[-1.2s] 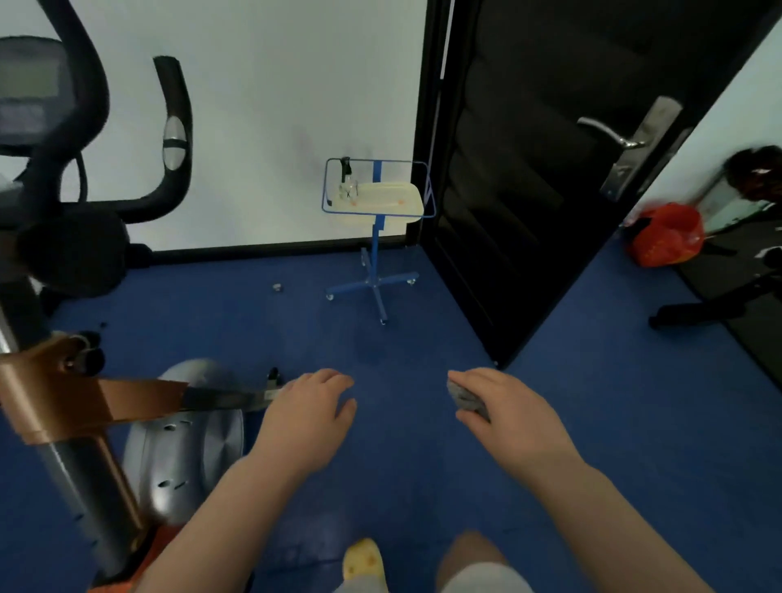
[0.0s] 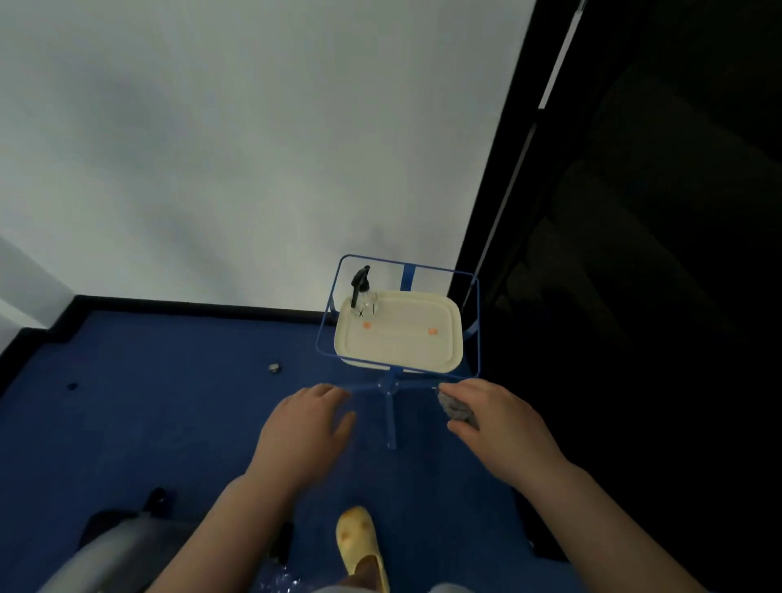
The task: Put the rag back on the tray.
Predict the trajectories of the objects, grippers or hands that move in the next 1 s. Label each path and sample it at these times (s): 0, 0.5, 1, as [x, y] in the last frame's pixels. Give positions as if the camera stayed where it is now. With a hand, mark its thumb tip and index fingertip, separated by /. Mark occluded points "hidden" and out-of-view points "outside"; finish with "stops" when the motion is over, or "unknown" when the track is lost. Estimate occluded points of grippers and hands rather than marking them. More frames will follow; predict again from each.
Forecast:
gray rag: [456, 407] [450, 333] [419, 322]
left hand: [353, 406]/[355, 384] [373, 329]/[375, 327] [380, 327]/[379, 328]
right hand: [448, 417]/[438, 376] [445, 341]/[438, 323] [419, 328]/[417, 326]

